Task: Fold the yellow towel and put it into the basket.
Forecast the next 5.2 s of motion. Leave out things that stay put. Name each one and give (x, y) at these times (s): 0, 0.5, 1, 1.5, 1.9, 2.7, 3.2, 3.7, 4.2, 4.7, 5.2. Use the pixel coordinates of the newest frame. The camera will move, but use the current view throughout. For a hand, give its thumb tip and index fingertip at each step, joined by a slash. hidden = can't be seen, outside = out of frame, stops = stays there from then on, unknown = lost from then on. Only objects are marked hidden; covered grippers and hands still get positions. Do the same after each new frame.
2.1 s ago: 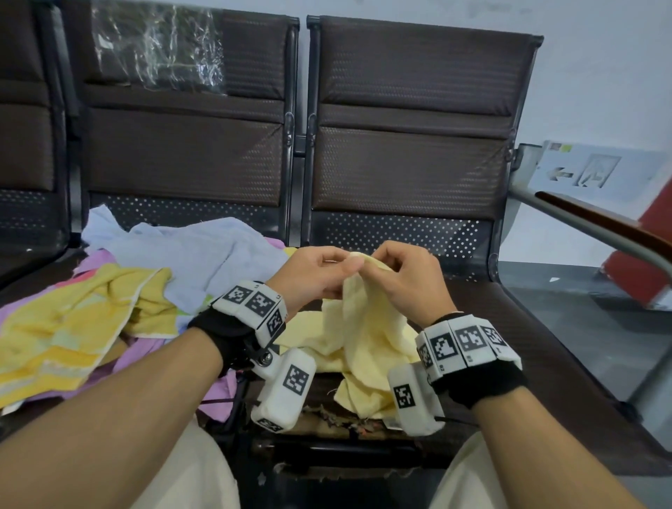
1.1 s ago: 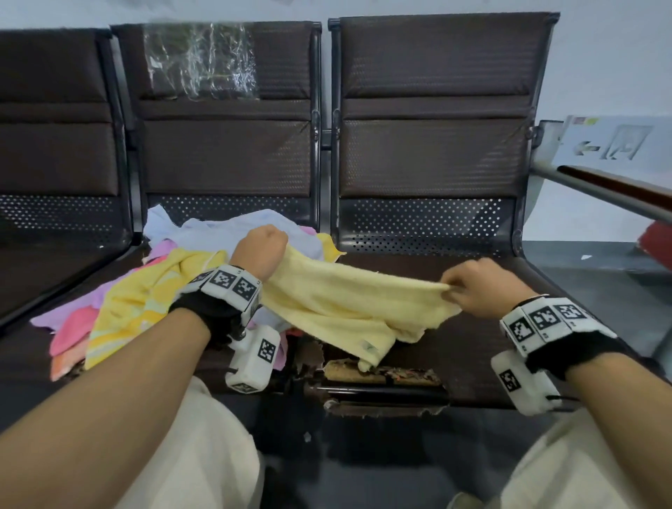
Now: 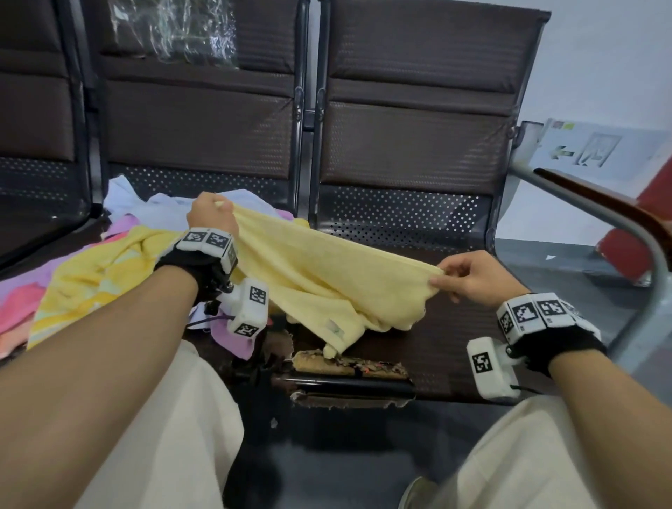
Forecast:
pale yellow towel: (331, 281) (348, 277) (372, 262) (376, 228) (373, 272) (370, 289) (366, 294) (356, 292) (341, 291) (361, 269) (362, 204)
left hand: (217, 205)/(224, 203) (243, 194)/(249, 193) (248, 181)/(253, 180) (231, 78)/(238, 83) (297, 180)/(305, 174) (358, 225)/(365, 217) (366, 241)/(377, 238) (324, 221)/(342, 224) (328, 188)/(324, 224) (324, 196)/(318, 202) (318, 60)/(319, 71)
right hand: (426, 280)/(429, 287) (453, 264)/(461, 251) (512, 202)/(508, 219) (566, 80)/(561, 90) (467, 205)/(465, 201) (381, 231)/(384, 236) (367, 240)/(376, 239) (383, 268)/(392, 285) (374, 251)/(369, 244) (415, 170)/(418, 180) (425, 57)/(427, 71)

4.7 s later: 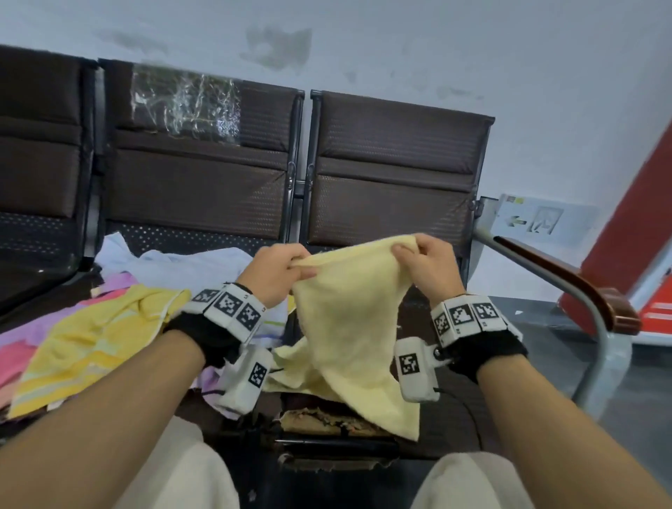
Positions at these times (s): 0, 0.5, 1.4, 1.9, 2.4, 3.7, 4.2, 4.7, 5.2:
pale yellow towel: (349, 331) (349, 267) (355, 407) (351, 384) (352, 384) (348, 369) (354, 353) (640, 389) outside
left hand: (317, 266)/(312, 271) (315, 161)/(315, 167) (318, 365)/(328, 363) (315, 336)/(325, 326) (345, 381)/(344, 364) (317, 349)/(316, 346) (375, 374)/(367, 304) (537, 370)/(523, 354) outside
right hand: (392, 246)/(395, 254) (398, 163)/(399, 173) (399, 371)/(401, 387) (388, 348)/(394, 342) (379, 422)/(367, 401) (380, 359)/(400, 379) (370, 346)/(381, 324) (660, 364)/outside outside

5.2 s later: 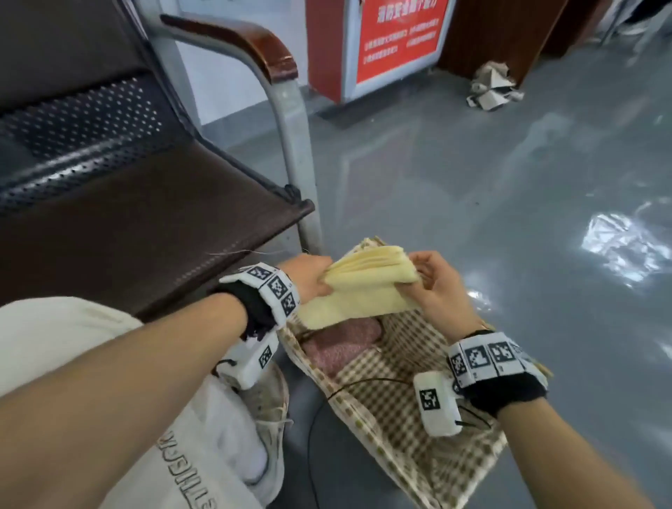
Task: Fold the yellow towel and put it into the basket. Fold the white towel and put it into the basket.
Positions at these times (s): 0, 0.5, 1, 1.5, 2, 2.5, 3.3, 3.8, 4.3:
pale yellow towel: (359, 285) (373, 365) (367, 374) (367, 374) hidden hidden hidden hidden hidden
left hand: (334, 290)/(325, 283) (355, 363)/(347, 364) (345, 323)/(351, 325) (7, 191)/(8, 189) outside outside outside outside outside
right hand: (397, 283)/(404, 264) (393, 337)/(396, 325) (383, 332)/(379, 330) (61, 198)/(89, 194) outside outside outside outside outside

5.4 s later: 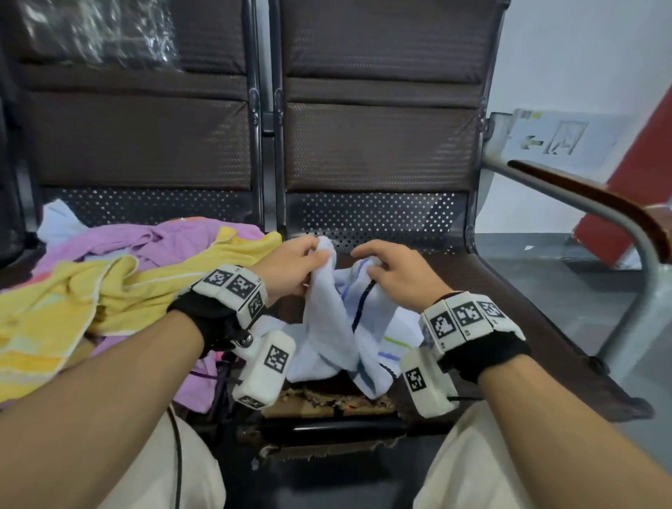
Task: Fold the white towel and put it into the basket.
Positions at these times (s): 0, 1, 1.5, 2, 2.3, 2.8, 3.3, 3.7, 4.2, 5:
white towel with colored stripes: (346, 320) (323, 295) (324, 287) (330, 295) (326, 299) (320, 296) (302, 325) (309, 320) (313, 313) (322, 304)
left hand: (329, 250)/(328, 261) (286, 200)/(284, 214) (290, 197)/(301, 206) (314, 203)/(322, 220) (313, 221)/(313, 220) (257, 209)/(269, 214) (189, 237)/(196, 246) (204, 222)/(227, 230) (211, 226)/(221, 218) (214, 241)/(226, 229)
right hand: (371, 265)/(351, 251) (360, 217)/(350, 213) (336, 204)/(349, 223) (332, 218)/(330, 225) (325, 221)/(328, 225) (325, 286)/(360, 284) (397, 318)/(412, 321) (400, 304)/(406, 302) (404, 294)/(405, 277) (440, 225)/(443, 232)

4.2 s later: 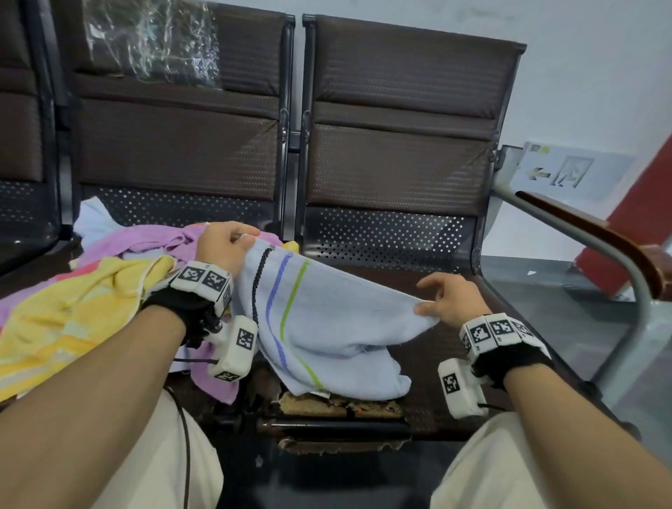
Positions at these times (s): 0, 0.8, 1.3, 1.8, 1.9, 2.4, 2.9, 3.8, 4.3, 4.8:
white towel with colored stripes: (328, 320) (341, 318) (366, 256) (353, 311) (348, 306) (334, 325) (337, 327) (320, 331) (330, 328) (380, 265)
left hand: (246, 235)/(255, 228) (253, 250)/(264, 240) (222, 125)/(238, 128) (292, 214)/(300, 210) (302, 215)/(310, 213) (324, 245)/(328, 240) (336, 254)/(343, 252) (273, 246)/(290, 254) (312, 270)/(312, 252) (334, 153)/(328, 148)
right hand: (415, 310)/(416, 294) (454, 250)/(456, 257) (506, 161)/(506, 183) (407, 245)/(401, 239) (393, 232)/(385, 231) (343, 250)/(345, 256) (334, 255)/(343, 262) (347, 301)/(369, 293) (378, 293)/(390, 291) (481, 122)/(466, 136)

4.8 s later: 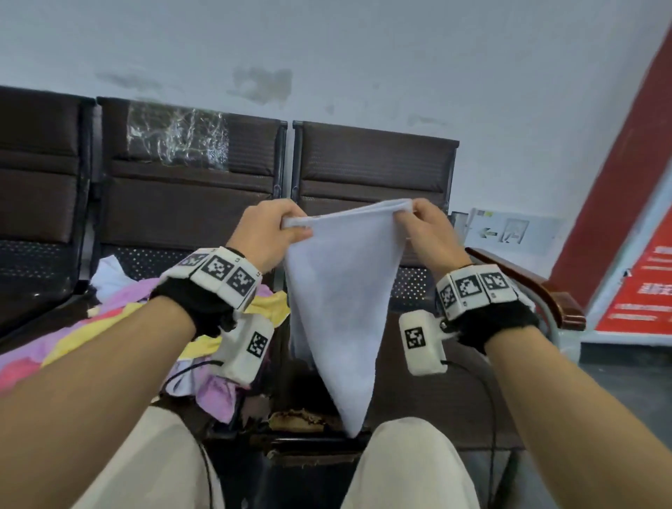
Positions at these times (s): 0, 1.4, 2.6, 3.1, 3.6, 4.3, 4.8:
white towel with colored stripes: (341, 299) (347, 396) (338, 375) (336, 371) (335, 370) (396, 317) (587, 432)
left hand: (309, 228)/(306, 225) (319, 364)/(322, 362) (313, 408)/(320, 387) (303, 361)/(306, 363) (303, 351)/(308, 350) (398, 337)/(390, 315) (553, 411)/(539, 397)
right hand: (397, 210)/(392, 217) (396, 371)/(393, 378) (371, 384)/(362, 381) (373, 370)/(365, 354) (361, 355)/(382, 377) (416, 295)/(428, 279) (660, 456)/outside

